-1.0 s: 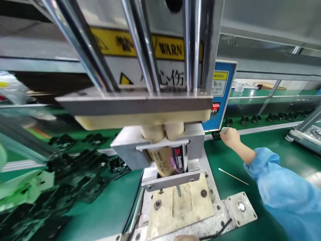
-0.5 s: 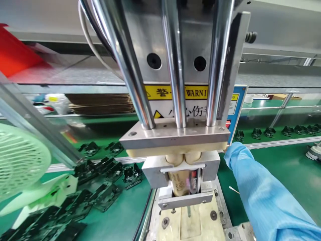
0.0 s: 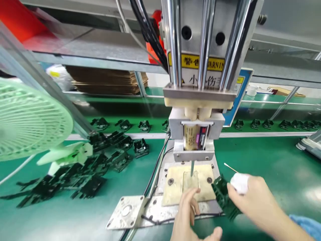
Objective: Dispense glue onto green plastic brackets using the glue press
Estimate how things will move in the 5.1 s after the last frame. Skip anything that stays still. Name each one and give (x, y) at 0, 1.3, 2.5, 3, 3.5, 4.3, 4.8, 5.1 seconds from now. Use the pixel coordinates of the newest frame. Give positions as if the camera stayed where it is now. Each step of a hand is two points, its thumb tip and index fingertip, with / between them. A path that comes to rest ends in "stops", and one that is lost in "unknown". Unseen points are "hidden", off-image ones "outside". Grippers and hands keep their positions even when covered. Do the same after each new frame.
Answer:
green plastic bracket: (225, 197) (193, 181) stops
white wiping cloth: (241, 183) hidden hidden hidden (261, 196) stops
left hand: (219, 235)/(200, 192) (142, 211)/(146, 193) (137, 200)/(142, 192) (139, 201)/(142, 192) (137, 201)/(140, 192) (141, 198)/(139, 190) stops

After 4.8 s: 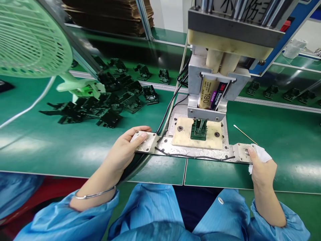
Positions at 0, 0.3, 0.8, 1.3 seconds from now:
left hand: (151, 132)/(150, 129) (151, 132)/(149, 129) (153, 132)/(146, 122) (203, 135)/(198, 121)

